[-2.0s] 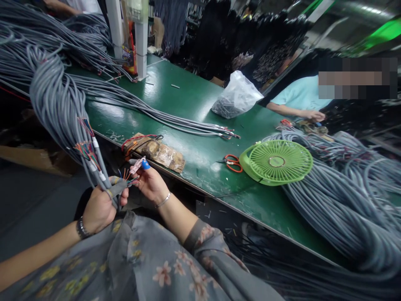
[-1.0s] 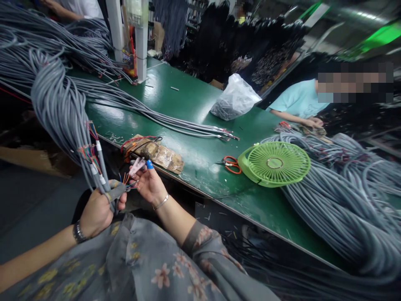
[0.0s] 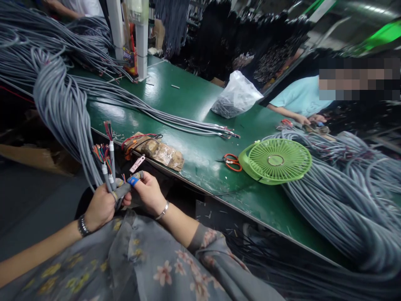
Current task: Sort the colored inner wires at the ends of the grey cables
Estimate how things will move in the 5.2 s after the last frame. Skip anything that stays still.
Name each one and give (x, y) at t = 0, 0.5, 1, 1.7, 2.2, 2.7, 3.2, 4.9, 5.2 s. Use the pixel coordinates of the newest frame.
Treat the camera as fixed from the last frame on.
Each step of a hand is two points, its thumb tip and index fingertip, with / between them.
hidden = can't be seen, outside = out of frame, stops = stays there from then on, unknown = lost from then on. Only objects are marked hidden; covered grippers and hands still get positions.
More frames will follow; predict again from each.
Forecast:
bunch of grey cables with colored wire ends: (109, 177) (105, 170) (111, 169) (104, 171) (110, 171) (105, 178) (110, 178) (102, 178) (108, 179)
left hand: (138, 190)/(125, 191) (131, 179)/(121, 179) (132, 179)/(124, 183) (132, 179)/(122, 182) (137, 177)/(125, 184) (132, 187)/(121, 192) (134, 188)/(124, 190) (132, 187)/(122, 189) (135, 189)/(124, 194)
right hand: (120, 177)/(132, 182) (135, 148)/(131, 167) (134, 152)/(134, 164) (135, 150)/(132, 165) (136, 150)/(132, 163) (120, 176)/(129, 181) (130, 176)/(134, 179) unknown

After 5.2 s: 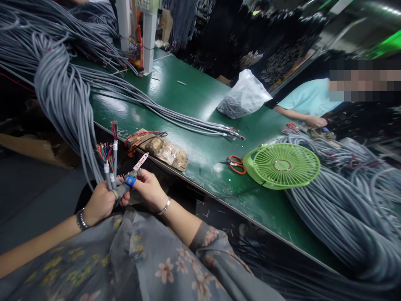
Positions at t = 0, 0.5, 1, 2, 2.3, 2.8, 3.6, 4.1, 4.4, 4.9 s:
bunch of grey cables with colored wire ends: (110, 176) (104, 172) (113, 164) (107, 171) (107, 166) (111, 166) (108, 169) (108, 168) (101, 174) (117, 176)
left hand: (138, 187)/(126, 191) (134, 186)/(122, 186) (137, 177)/(129, 178) (137, 184)/(124, 184) (138, 179)/(125, 178) (138, 177)/(127, 179) (136, 178)/(126, 178) (137, 179)/(126, 179) (132, 185)/(121, 183) (140, 189)/(127, 196)
right hand: (118, 180)/(130, 180) (146, 153)/(141, 167) (139, 153)/(137, 165) (142, 148)/(135, 164) (139, 148)/(135, 164) (140, 147)/(133, 159) (139, 146)/(134, 159) (140, 145)/(134, 159) (137, 152)/(132, 169) (121, 180)/(133, 181)

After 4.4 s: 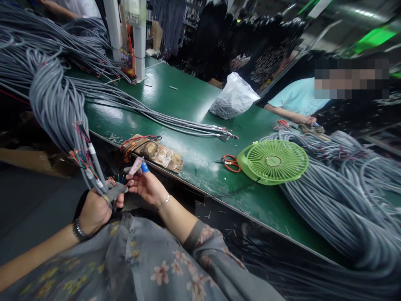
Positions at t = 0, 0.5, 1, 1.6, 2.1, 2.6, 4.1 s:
bunch of grey cables with colored wire ends: (98, 181) (114, 182) (105, 174) (109, 173) (109, 183) (98, 182) (109, 185)
left hand: (129, 190)/(118, 189) (137, 194)/(125, 202) (132, 183)/(122, 185) (138, 184)/(126, 187) (137, 192)/(124, 197) (130, 188)/(118, 190) (133, 194)/(122, 201)
right hand: (133, 158)/(129, 174) (117, 186)/(130, 186) (137, 151)/(131, 166) (140, 149)/(132, 167) (121, 188)/(134, 187) (114, 183)/(129, 184) (117, 183)/(132, 184)

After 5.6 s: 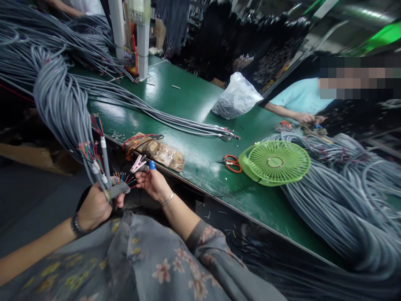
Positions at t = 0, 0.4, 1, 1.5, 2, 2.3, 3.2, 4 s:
bunch of grey cables with colored wire ends: (102, 177) (110, 170) (106, 175) (108, 172) (100, 175) (103, 173) (96, 172) (106, 169)
left hand: (132, 186)/(120, 189) (137, 178)/(126, 181) (133, 183)/(124, 183) (132, 178)/(124, 178) (128, 181)/(119, 181) (131, 178)/(122, 180) (123, 174)/(116, 178) (131, 171)/(120, 175)
right hand: (139, 154)/(137, 172) (140, 150)/(134, 165) (143, 149)/(135, 165) (138, 150)/(134, 162) (143, 148)/(132, 163) (136, 153)/(131, 164) (137, 151)/(134, 164) (137, 150)/(135, 164)

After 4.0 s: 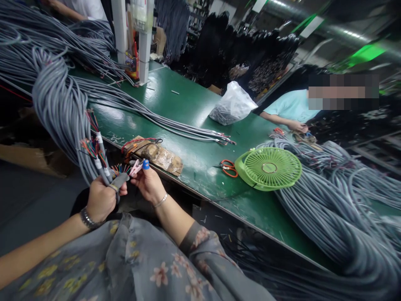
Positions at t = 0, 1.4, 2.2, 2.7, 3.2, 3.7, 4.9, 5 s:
bunch of grey cables with colored wire ends: (105, 171) (118, 195) (121, 197) (97, 197) (16, 216) (113, 202) (102, 202) (101, 201)
left hand: (130, 174)/(118, 178) (137, 205)/(128, 197) (132, 223)/(133, 206) (107, 207)/(117, 202) (37, 219)/(47, 237) (122, 220)/(112, 232) (115, 208)/(116, 215) (115, 204)/(114, 214)
right hand: (136, 153)/(134, 167) (136, 193)/(138, 192) (111, 218)/(123, 209) (116, 206)/(118, 206) (129, 193)/(126, 192) (115, 192)/(109, 192) (107, 204)/(109, 208) (109, 203)/(103, 205)

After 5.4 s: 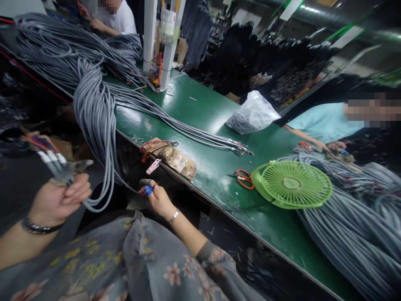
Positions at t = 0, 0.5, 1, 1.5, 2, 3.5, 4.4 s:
bunch of grey cables with colored wire ends: (61, 171) (113, 181) (124, 187) (125, 181) (128, 184) (121, 183) (122, 171)
right hand: (139, 186)/(137, 188) (137, 191)/(131, 198) (137, 190)/(145, 191) (128, 183)/(139, 185) (128, 188)/(140, 189) (128, 183)/(140, 188) (155, 157)/(150, 172)

